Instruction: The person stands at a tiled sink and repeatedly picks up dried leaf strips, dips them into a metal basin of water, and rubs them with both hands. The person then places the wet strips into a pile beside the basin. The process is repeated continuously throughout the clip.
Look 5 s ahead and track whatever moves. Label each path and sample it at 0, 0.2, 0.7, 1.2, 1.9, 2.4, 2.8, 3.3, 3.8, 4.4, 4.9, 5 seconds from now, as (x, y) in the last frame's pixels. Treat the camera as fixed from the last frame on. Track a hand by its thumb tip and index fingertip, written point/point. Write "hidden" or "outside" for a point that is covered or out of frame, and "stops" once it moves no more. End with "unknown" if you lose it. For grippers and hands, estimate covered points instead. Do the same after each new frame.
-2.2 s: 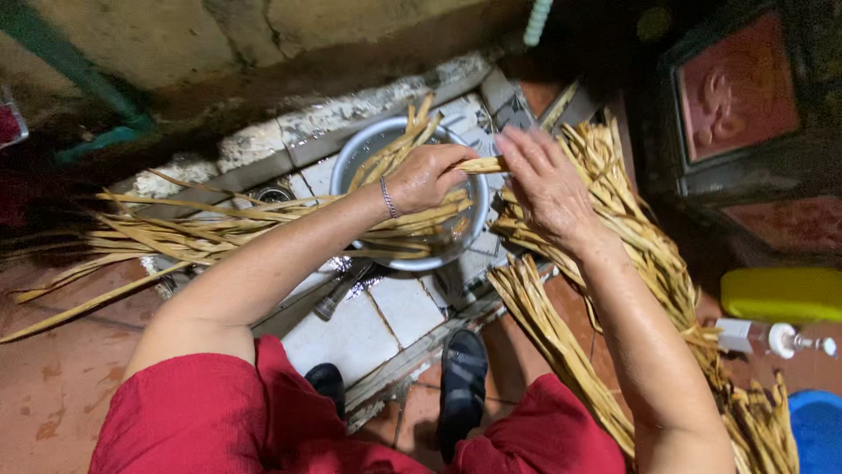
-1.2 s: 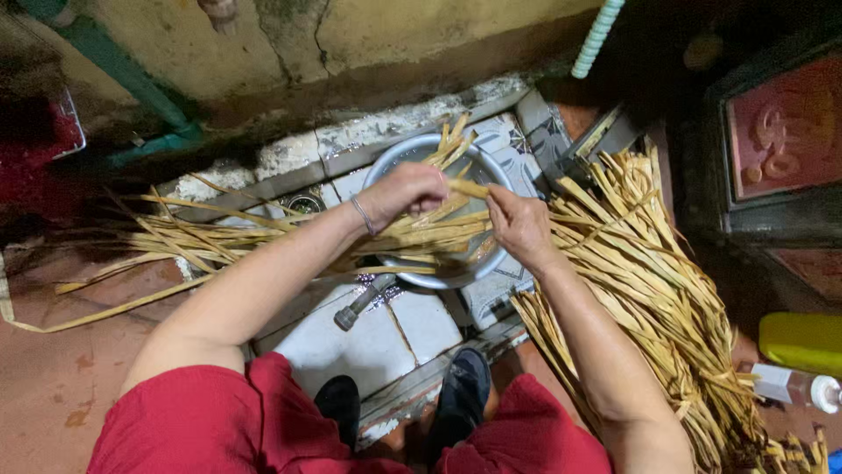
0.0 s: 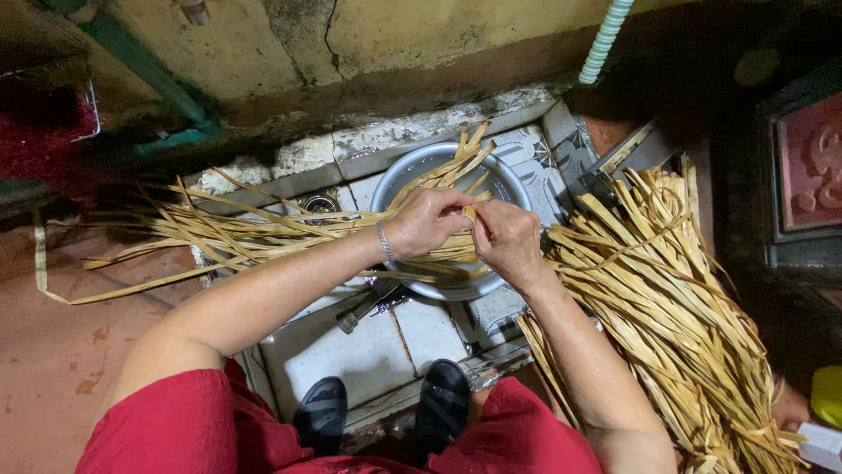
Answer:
bunch of dried leaf strips: (468, 212) (470, 211) (479, 202) (453, 212) (456, 208) (485, 234) (513, 226) (541, 257) (579, 272) (575, 291) (521, 278) (498, 273)
left hand: (466, 222)/(469, 204) (471, 215)/(471, 203) (433, 219)/(431, 207) (426, 216)/(426, 194) (422, 203)/(424, 200) (469, 242)/(466, 217) (517, 230)/(512, 247) (504, 287)/(496, 291) (514, 309)/(505, 313) (449, 327)/(445, 326) (337, 319)/(327, 320) (312, 314)/(311, 304)
right hand: (476, 214)/(472, 206) (477, 212)/(475, 206) (523, 198)/(517, 194) (485, 222)/(481, 216) (501, 225)/(498, 211) (501, 241)/(502, 228) (538, 199)/(520, 199) (596, 208)/(593, 196) (674, 223)/(676, 210) (761, 236)/(754, 234) (734, 234)/(730, 229) (689, 225)/(684, 224)

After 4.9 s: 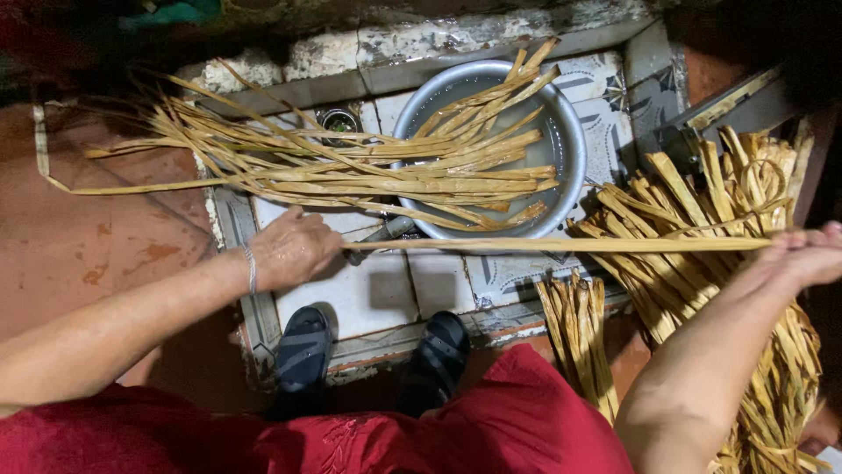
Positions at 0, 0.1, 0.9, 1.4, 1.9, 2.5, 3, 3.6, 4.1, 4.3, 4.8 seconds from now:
bunch of dried leaf strips: (553, 245) (526, 234) (503, 256) (481, 237) (495, 226) (515, 203) (533, 214) (565, 238) (569, 255) (563, 258) (547, 265)
left hand: (333, 258)/(321, 258) (308, 247)/(309, 235) (445, 204)/(446, 202) (441, 276)/(458, 264) (419, 233)/(434, 205) (522, 184)/(510, 196) (529, 217)/(522, 237) (486, 275)/(477, 275) (418, 284)/(413, 284) (387, 264)/(377, 273) (432, 199)/(435, 195)
right hand: outside/(841, 228) (786, 214)/(780, 212) (560, 206)/(537, 204) (513, 194)/(495, 189) (550, 182)/(547, 167) (533, 175)/(510, 169) (575, 167)/(561, 164) (689, 199)/(697, 196) (770, 244)/(771, 237) (797, 255)/(787, 245) (651, 210)/(627, 215)

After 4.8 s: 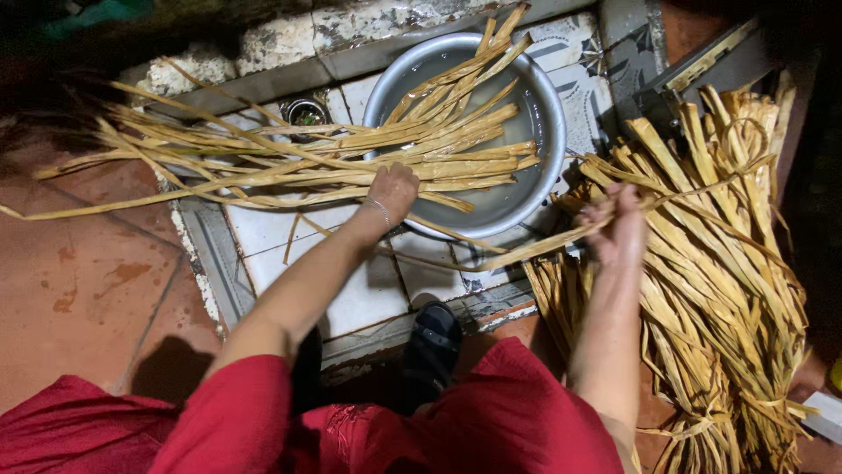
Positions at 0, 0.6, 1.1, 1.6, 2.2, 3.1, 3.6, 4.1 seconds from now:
bunch of dried leaf strips: (533, 249) (507, 251) (476, 244) (476, 224) (522, 184) (551, 204) (567, 207) (570, 209)
left hand: (410, 189)/(413, 185) (413, 188)/(417, 183) (431, 226)/(429, 224) (485, 195)/(484, 176) (518, 191)/(512, 198) (496, 241)/(487, 243) (439, 268)/(435, 264) (389, 268)/(382, 268)
right hand: (634, 183)/(610, 191) (552, 191)/(525, 191) (507, 189)/(492, 190) (499, 170)/(501, 165) (546, 152)/(530, 149) (645, 165)/(648, 166) (721, 171)/(720, 174) (783, 176)/(784, 175)

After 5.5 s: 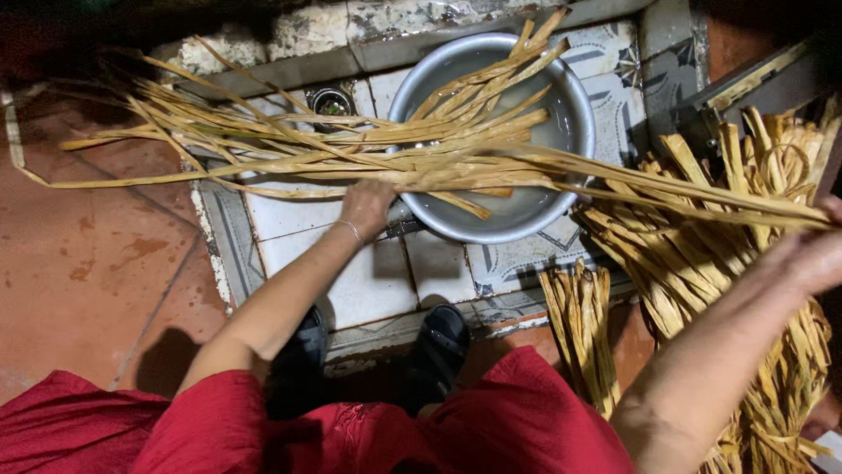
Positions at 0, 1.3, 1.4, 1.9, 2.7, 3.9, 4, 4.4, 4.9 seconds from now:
bunch of dried leaf strips: (618, 182) (514, 186) (497, 189) (465, 229) (496, 199) (486, 192) (485, 182) (480, 188) (479, 188)
left hand: (394, 195)/(395, 187) (301, 177)/(313, 170) (268, 186)/(281, 178) (411, 182)/(407, 176) (457, 211)/(459, 187) (460, 188)/(455, 190) (459, 180)/(456, 169) (439, 177)/(441, 174) (454, 185)/(453, 165)
right hand: outside (768, 153)/(749, 141) (762, 164)/(749, 148) (559, 196)/(542, 187) (550, 171)/(548, 158) (516, 198)/(512, 195) (511, 196)/(507, 188) (507, 208)/(500, 207) (496, 207)/(495, 205)

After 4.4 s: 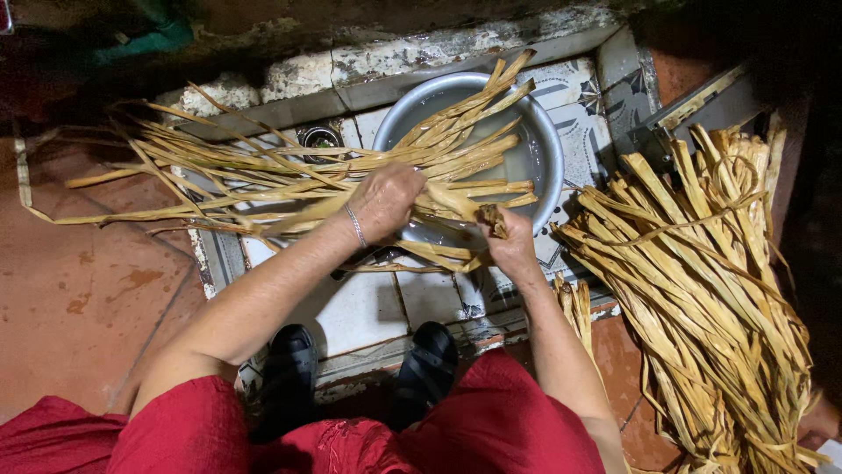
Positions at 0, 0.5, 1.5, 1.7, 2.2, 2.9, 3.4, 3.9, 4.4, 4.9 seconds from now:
bunch of dried leaf strips: (454, 205) (453, 205) (467, 230) (470, 230) (475, 230) (475, 212) (450, 213) (455, 222) (459, 226) (472, 233)
left hand: (415, 196)/(417, 194) (428, 202)/(426, 184) (462, 244)/(473, 210) (470, 240)/(474, 215) (469, 221)/(471, 212) (409, 213)/(410, 200) (414, 196)/(422, 187) (439, 216)/(435, 229) (440, 226)/(439, 226) (461, 236)/(466, 207)
right hand: (482, 224)/(475, 223) (470, 223)/(470, 221) (465, 227)/(468, 217) (463, 228)/(472, 218) (474, 225)/(475, 220) (535, 206)/(538, 195) (476, 240)/(466, 219) (474, 226)/(475, 219) (471, 234)/(470, 219) (464, 230)/(471, 212)

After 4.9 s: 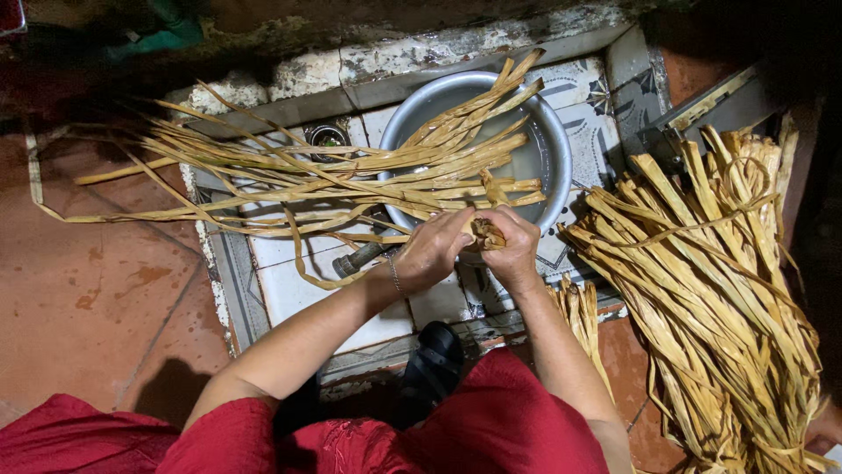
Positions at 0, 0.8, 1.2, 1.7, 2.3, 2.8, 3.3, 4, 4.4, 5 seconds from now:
bunch of dried leaf strips: (480, 233) (483, 210) (487, 215) (496, 205) (514, 224) (551, 222) (564, 227) (584, 258) (590, 274) (594, 275)
left hand: (469, 236)/(475, 207) (440, 205)/(452, 193) (430, 244)/(432, 236) (488, 208)/(484, 201) (506, 239)/(498, 248) (501, 257)/(497, 259) (492, 282)/(483, 280) (362, 333)/(358, 329) (300, 329)/(297, 323) (397, 201)/(403, 194)
right hand: (472, 230)/(479, 212) (528, 185)/(502, 193) (549, 178)/(539, 181) (511, 183)/(506, 182) (533, 193)/(532, 187) (623, 167)/(619, 171) (670, 170)/(668, 168) (804, 219)/(799, 215) (829, 247)/(814, 245) (807, 226)/(774, 226)

